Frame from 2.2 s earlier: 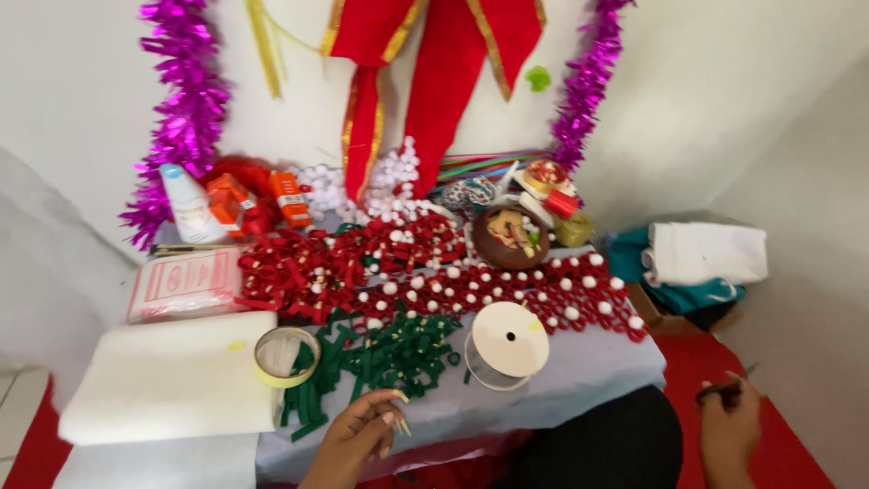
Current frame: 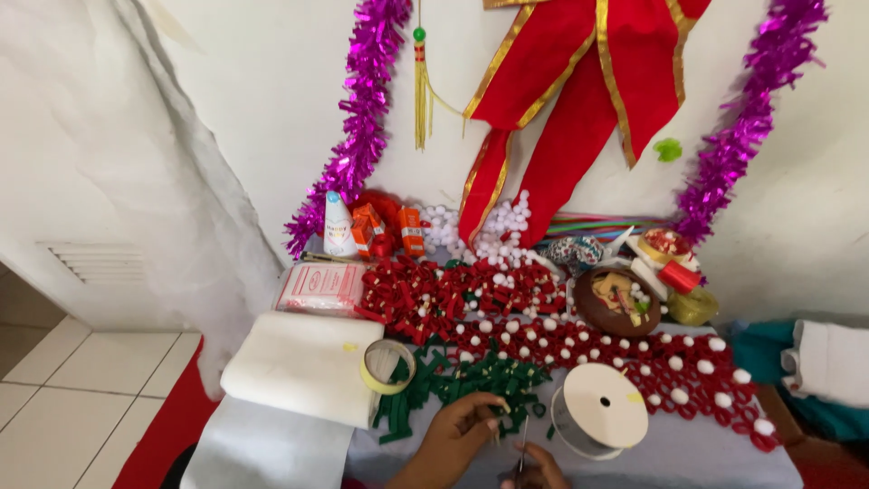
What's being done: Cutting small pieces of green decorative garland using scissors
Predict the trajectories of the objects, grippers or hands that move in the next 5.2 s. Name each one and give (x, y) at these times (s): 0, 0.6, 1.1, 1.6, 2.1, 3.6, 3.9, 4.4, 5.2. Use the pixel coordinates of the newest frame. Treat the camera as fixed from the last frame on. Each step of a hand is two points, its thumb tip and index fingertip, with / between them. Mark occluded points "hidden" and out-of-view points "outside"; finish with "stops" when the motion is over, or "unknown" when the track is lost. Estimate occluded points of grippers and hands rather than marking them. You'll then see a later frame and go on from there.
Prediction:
black-handled scissors: (520, 465) (529, 461) (527, 462) (526, 462) (527, 462) (526, 459) (543, 455) (557, 450) (561, 448)
thin yellow tape strips: (501, 413) (522, 401) (525, 402) (531, 401) (532, 405) (527, 402) (513, 389) (515, 395) (515, 401)
left hand: (493, 426)/(503, 404) (501, 431)/(517, 398) (505, 436)/(519, 404) (511, 457)/(529, 404) (509, 459)/(530, 408) (506, 451)/(527, 405) (503, 434)/(515, 390) (500, 430)/(515, 396) (500, 428)/(516, 402)
right hand: (507, 488)/(520, 446) (515, 477)/(515, 446) (514, 474)/(516, 442) (516, 475)/(519, 442) (514, 472)/(519, 444) (515, 469)/(522, 441) (531, 465)/(534, 433) (543, 459)/(550, 428) (548, 449)/(550, 427)

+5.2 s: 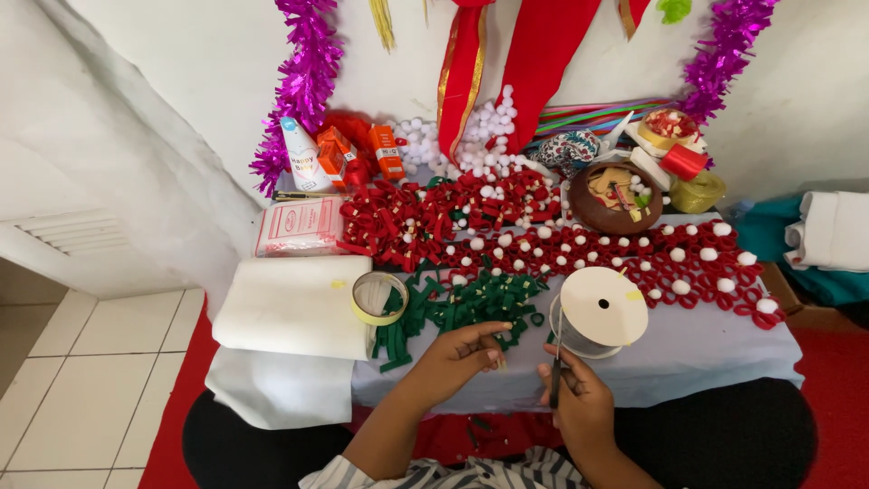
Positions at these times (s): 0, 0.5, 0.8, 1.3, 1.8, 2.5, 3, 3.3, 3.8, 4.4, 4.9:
black-handled scissors: (557, 367) (519, 391) (510, 395) (507, 394) (517, 390) (521, 383) (521, 383) (520, 383) (514, 390) (524, 381) (524, 376)
left hand: (493, 355)/(508, 328) (487, 345)/(488, 299) (487, 345)/(485, 299) (476, 338)/(473, 295) (475, 357)/(465, 283) (477, 362)/(483, 294) (477, 364)/(487, 297) (480, 360)/(486, 295) (486, 359)/(491, 298) (485, 361)/(491, 297) (475, 350)/(472, 286)
right hand: (543, 370)/(545, 347) (508, 408)/(510, 378) (502, 413)/(506, 381) (499, 417)/(501, 384) (505, 399)/(499, 377) (511, 393)/(506, 367) (510, 391)/(506, 370) (509, 396)/(507, 369) (502, 402)/(502, 372) (541, 374)/(505, 385) (522, 380)/(506, 371)

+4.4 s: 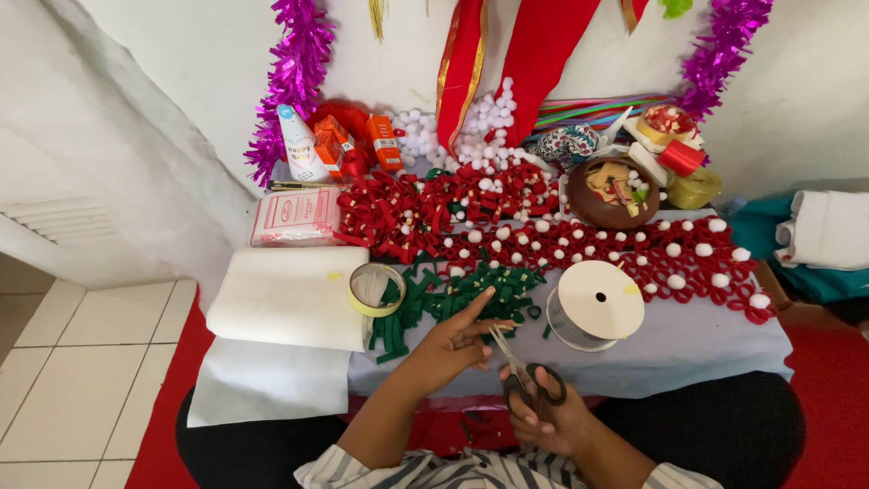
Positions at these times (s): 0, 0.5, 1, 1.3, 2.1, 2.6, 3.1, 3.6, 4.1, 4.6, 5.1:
black-handled scissors: (524, 374) (524, 368) (523, 368) (522, 369) (513, 380) (521, 370) (523, 392) (516, 388) (540, 372) (534, 371) (497, 416)
thin yellow tape strips: (505, 325) (505, 313) (509, 318) (509, 319) (504, 334) (504, 331) (485, 330) (474, 290) (481, 294) (482, 299) (481, 317)
left hand: (486, 353)/(492, 289) (476, 342)/(473, 278) (481, 349)/(486, 286) (482, 348)/(488, 287) (488, 348)/(498, 292) (490, 355)/(498, 294) (475, 322)/(466, 272) (456, 304)/(434, 264) (470, 316)/(458, 268) (474, 320)/(469, 276) (474, 323)/(482, 298)
right hand: (541, 366)/(505, 377) (523, 372)/(506, 363) (517, 371)/(506, 356) (514, 372)/(506, 356) (502, 394)/(503, 365) (542, 363)/(509, 380) (543, 388)/(507, 405) (539, 393)/(489, 385) (567, 370)/(521, 367) (557, 372)/(515, 365) (508, 452)/(478, 413)

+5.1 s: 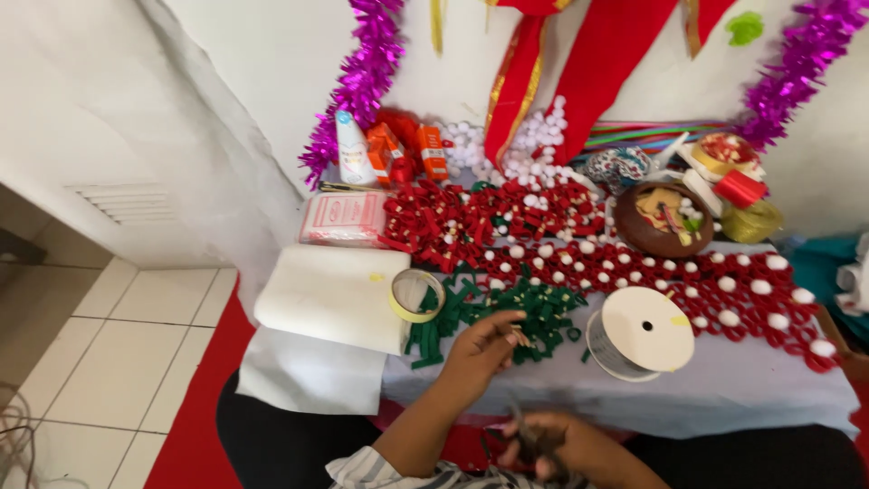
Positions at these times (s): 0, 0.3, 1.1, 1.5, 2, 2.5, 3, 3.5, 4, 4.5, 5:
black-handled scissors: (527, 437) (512, 455) (518, 448) (516, 447) (515, 447) (520, 448) (524, 449) (650, 393) (748, 385) (712, 376) (705, 374)
thin yellow tape strips: (519, 336) (521, 335) (459, 269) (448, 241) (424, 248) (436, 249) (418, 261) (448, 273) (454, 274) (457, 278) (471, 283)
small green felt strip: hidden hidden hidden hidden hidden hidden (443, 309) (464, 310) (471, 315) (472, 311) (504, 338)
left hand: (511, 340)/(521, 316) (514, 340)/(526, 321) (487, 316)/(489, 281) (461, 298)/(481, 249) (453, 302)/(458, 244) (457, 296)/(469, 249) (461, 301)/(438, 261) (485, 318)/(471, 277) (485, 320)/(481, 284) (485, 317)/(482, 290) (505, 326)/(500, 301)
right hand: (536, 476)/(507, 432) (528, 478)/(496, 459) (530, 460)/(523, 463) (528, 469)/(519, 459) (525, 471)/(522, 456) (527, 465)/(520, 455) (522, 464)/(507, 433) (622, 411)/(635, 358) (727, 374)/(767, 389) (718, 371)/(734, 367) (512, 348)/(511, 344)

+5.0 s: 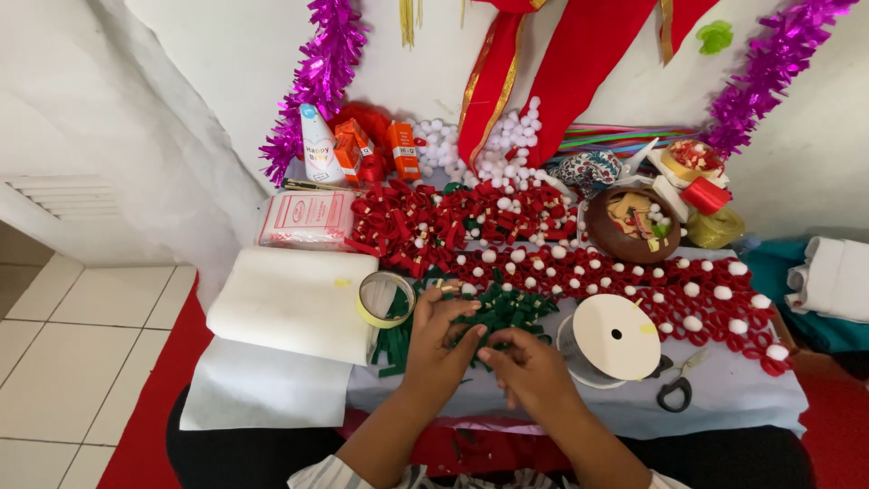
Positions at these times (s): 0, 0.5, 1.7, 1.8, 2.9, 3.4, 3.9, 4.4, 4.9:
thin yellow tape strips: (447, 288) (420, 275) (456, 295) stops
small green felt strip: (479, 345) (480, 363) (487, 353) (488, 354) (491, 345) stops
left hand: (481, 333)/(477, 308) (436, 319)/(454, 298) (485, 351)/(469, 302) (485, 351)/(471, 302) (486, 337)/(476, 307) stops
right hand: (488, 355)/(486, 350) (482, 380)/(484, 380) (496, 358)/(492, 360) (497, 358)/(493, 358) (509, 353)/(507, 321) (499, 351)/(504, 323) (488, 358)/(495, 335) (497, 349)/(493, 335) (499, 350)/(495, 342)

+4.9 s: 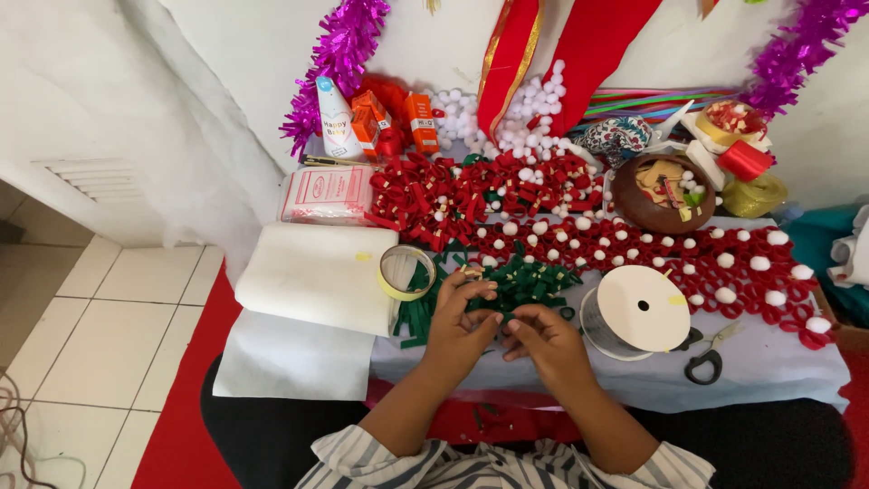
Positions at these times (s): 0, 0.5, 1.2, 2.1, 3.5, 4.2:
thin yellow tape strips: (471, 270) (474, 272) (487, 277) (487, 277) (470, 272) (468, 274)
left hand: (501, 314)/(493, 285) (503, 318)/(497, 286) (512, 327)/(516, 294) (513, 335)/(514, 305) (501, 315)/(492, 286) (497, 312)/(491, 292)

